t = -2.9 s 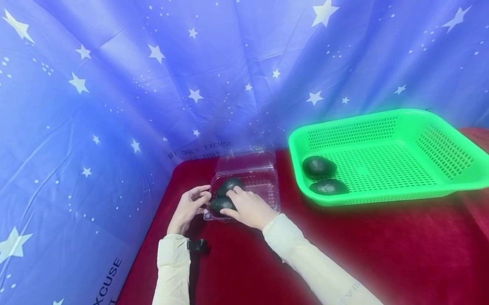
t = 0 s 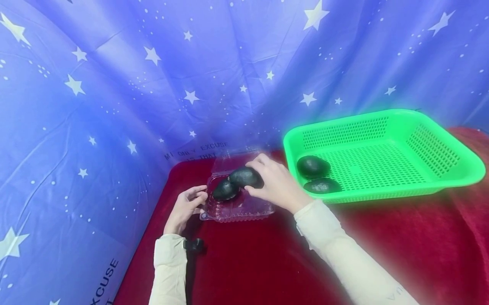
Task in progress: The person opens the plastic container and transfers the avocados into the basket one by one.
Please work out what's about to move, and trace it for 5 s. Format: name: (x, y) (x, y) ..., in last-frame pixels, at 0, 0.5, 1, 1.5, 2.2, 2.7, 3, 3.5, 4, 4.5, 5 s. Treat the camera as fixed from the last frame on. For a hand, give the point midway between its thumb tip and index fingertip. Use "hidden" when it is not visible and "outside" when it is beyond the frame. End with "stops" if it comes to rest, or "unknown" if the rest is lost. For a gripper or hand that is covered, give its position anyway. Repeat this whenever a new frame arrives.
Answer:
dark green avocado: (246, 178) (260, 170) (272, 166) (286, 161) (304, 156) (317, 153) (321, 154) (331, 156) (337, 159) (341, 161) (341, 167)
right hand: (252, 177) (266, 169) (279, 164) (292, 160) (310, 156) (324, 154) (329, 154) (338, 155) (344, 159) (347, 161) (348, 167)

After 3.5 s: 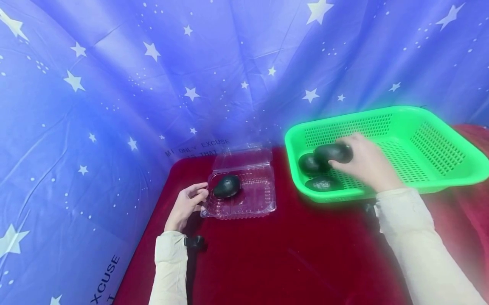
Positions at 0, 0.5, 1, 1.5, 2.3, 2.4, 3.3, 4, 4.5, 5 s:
dark green avocado: (333, 154) (339, 157) (343, 159) (343, 165) (345, 169) (348, 171) stops
right hand: (340, 153) (346, 156) (350, 158) (350, 165) (348, 160) (346, 158) (304, 154) (274, 166) (261, 172) (252, 179)

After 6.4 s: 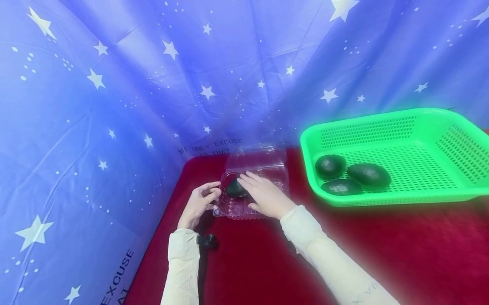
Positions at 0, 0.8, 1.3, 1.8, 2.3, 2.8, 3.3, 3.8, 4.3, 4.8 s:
dark green avocado: (238, 189) (239, 194) (239, 198) (240, 200) (241, 197) (253, 189) (260, 184) (269, 177) (278, 173) (287, 169)
right hand: (249, 194) (249, 200) (245, 199) (244, 202) (246, 198) (259, 190) (267, 185) (275, 178) (285, 172) (295, 169)

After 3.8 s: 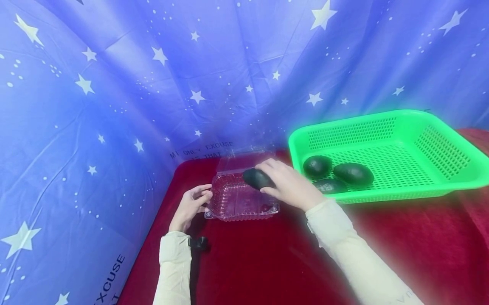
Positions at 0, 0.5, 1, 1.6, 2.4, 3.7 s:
dark green avocado: (259, 179) (268, 174) (276, 170) (282, 165) (298, 159) (316, 165)
right hand: (264, 179) (274, 173) (283, 170) (289, 164) (304, 158) (324, 165)

